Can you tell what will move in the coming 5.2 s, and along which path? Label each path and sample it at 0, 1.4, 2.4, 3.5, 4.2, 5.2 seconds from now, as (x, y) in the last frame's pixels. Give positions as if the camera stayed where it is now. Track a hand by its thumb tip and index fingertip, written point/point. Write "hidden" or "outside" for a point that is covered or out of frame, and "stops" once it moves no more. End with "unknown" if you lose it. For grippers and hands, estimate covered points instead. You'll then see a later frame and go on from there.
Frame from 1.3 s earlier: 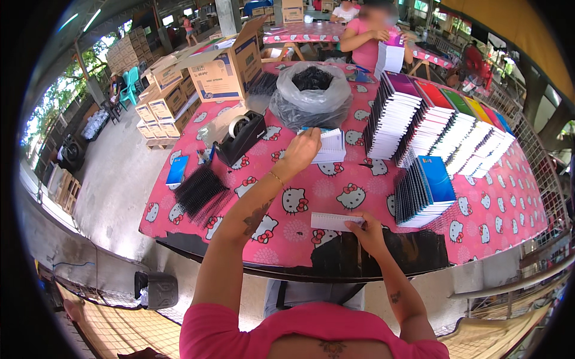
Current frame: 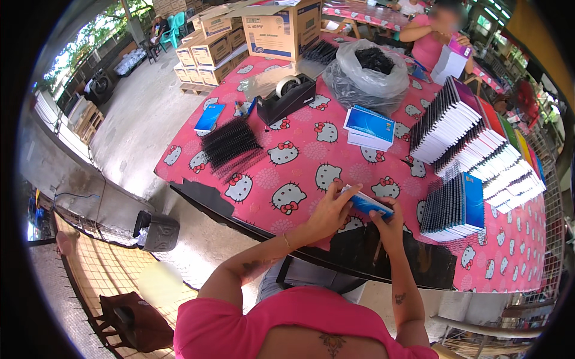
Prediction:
blue-covered notebook: (367, 204) (361, 204) (357, 211) (360, 210) (361, 213) (374, 222)
black spiral binding coil: hidden (315, 186) (316, 183) (328, 185) (343, 192) (373, 203)
left hand: (347, 208)/(360, 188) (330, 183)/(329, 180) (349, 193)/(347, 187) (356, 194)/(348, 192) (353, 200)/(348, 194) (372, 232)/(367, 198)
right hand: (373, 212)/(381, 203) (367, 210)/(368, 199) (367, 215)/(369, 204) (361, 210)/(361, 200) (365, 213)/(365, 204) (378, 221)/(380, 213)

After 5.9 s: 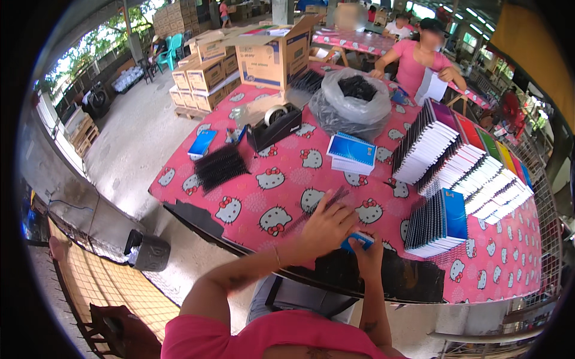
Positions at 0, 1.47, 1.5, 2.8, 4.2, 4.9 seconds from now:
blue-covered notebook: (354, 241) (359, 242) (361, 242) (456, 215) stops
left hand: (352, 242)/(354, 224) (355, 240)/(360, 233) (356, 241)/(360, 234) (444, 203)/(440, 179) (353, 156)/(353, 147) (359, 158)/(357, 149)
right hand: (352, 241)/(359, 230) (360, 247)/(364, 236) (362, 249)/(365, 239) (479, 216)/(474, 206) (379, 213)/(374, 205) (369, 165)/(373, 158)

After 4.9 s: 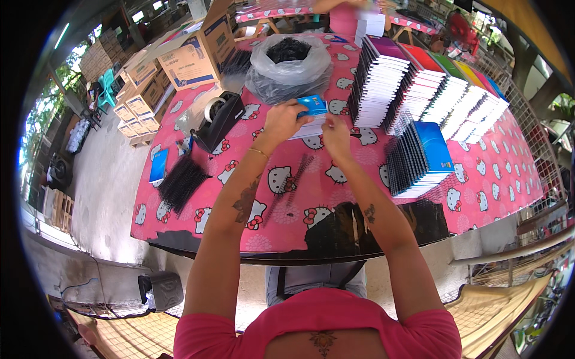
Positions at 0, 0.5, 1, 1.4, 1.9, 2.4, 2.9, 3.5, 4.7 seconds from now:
blue-covered notebook: (304, 108) (304, 108) (304, 108) (305, 109) (303, 108) (303, 108) (303, 108) (315, 94) (326, 191)
black spiral binding coil: (289, 187) (289, 187) (289, 187) (289, 187) (289, 187) (289, 187) (289, 187) (289, 187) (259, 183)
left hand: (312, 120)/(306, 111) (312, 117)/(305, 113) (314, 118)/(306, 111) (315, 116)/(308, 111) (314, 119)/(306, 110) (312, 119)/(304, 111) (312, 118)/(304, 111) (310, 102)/(309, 97) (279, 180)/(277, 177)
right hand: (325, 123)/(328, 115) (327, 122)/(328, 114) (333, 123)/(332, 115) (331, 120)/(329, 110) (333, 118)/(329, 107) (330, 123)/(330, 113) (328, 123)/(328, 113) (338, 113)/(342, 93) (332, 195)/(332, 183)

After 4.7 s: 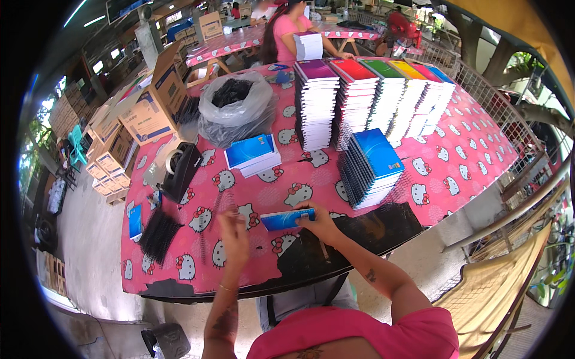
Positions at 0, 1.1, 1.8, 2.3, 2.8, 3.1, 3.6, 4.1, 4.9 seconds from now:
blue-covered notebook: (287, 219) (291, 219) (289, 231) (283, 235) (284, 237) (284, 240) (281, 226) stops
black spiral binding coil: (225, 224) (240, 231) (232, 231) (242, 227) (248, 232) (254, 233) (257, 229) (271, 224) hidden
left hand: (242, 218)/(240, 215) (253, 219)/(254, 216) (262, 225)/(258, 217) (279, 238)/(250, 214) (292, 245)/(263, 214) (295, 239)/(266, 206) (302, 239)/(282, 208) (295, 236)/(285, 215) (292, 227)/(288, 220)
right hand: (294, 222)/(292, 211) (298, 220)/(293, 213) (296, 229)/(291, 221) (288, 234)/(286, 223) (287, 236)/(285, 226) (287, 239)/(285, 229) (289, 229)/(282, 220) (286, 232)/(284, 227) (304, 223)/(299, 217)

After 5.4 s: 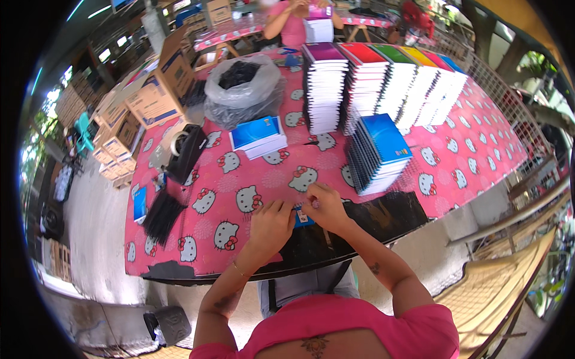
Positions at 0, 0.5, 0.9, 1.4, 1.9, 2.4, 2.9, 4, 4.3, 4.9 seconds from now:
blue-covered notebook: (289, 218) (404, 119) (385, 135) stops
blue-covered notebook: (255, 132) (255, 132) (255, 132) (254, 131) (298, 204) (292, 210) (293, 212) (285, 212) stops
black spiral binding coil: hidden (428, 120) (401, 131) (401, 130) hidden hidden hidden hidden hidden hidden
black spiral binding coil: hidden hidden hidden hidden hidden (193, 189) (217, 204) hidden hidden hidden
left hand: (292, 213)/(290, 207) (396, 110)/(392, 99) (377, 125)/(376, 112) (253, 145)/(253, 138) (289, 208)/(285, 189) (206, 192)/(194, 189) (232, 197)/(223, 193) (267, 215)/(263, 206) (268, 221)/(263, 211) (268, 219)/(265, 207)
right hand: (307, 204)/(312, 198) (405, 152)/(416, 118) (400, 145)/(406, 134) (339, 194)/(338, 174) (303, 205)/(305, 183) (300, 209)/(298, 198) (302, 216)/(297, 206) (347, 297)/(344, 293) (356, 297)/(351, 294) (330, 233)/(321, 216)

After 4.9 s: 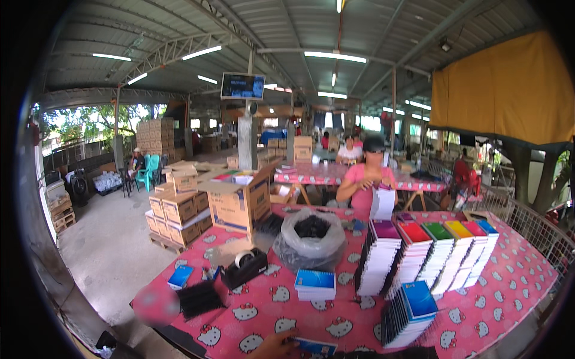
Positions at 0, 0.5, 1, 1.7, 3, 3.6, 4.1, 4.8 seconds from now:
black spiral binding coil: hidden hidden hidden (274, 332) (279, 330) (275, 321) (292, 324) (319, 331)
left hand: (297, 344)/(298, 335) (295, 338)/(299, 326) (294, 343)/(296, 332) (286, 330)/(288, 320) (300, 334)/(299, 327) (296, 332)/(293, 315) (313, 337)/(298, 308) outside/(316, 332)
right hand: outside/(346, 354) outside/(361, 341) outside/(372, 347) (325, 345)/(323, 336) (326, 345)/(322, 336) (318, 348)/(315, 340) (320, 345)/(319, 336) (325, 344)/(323, 338)

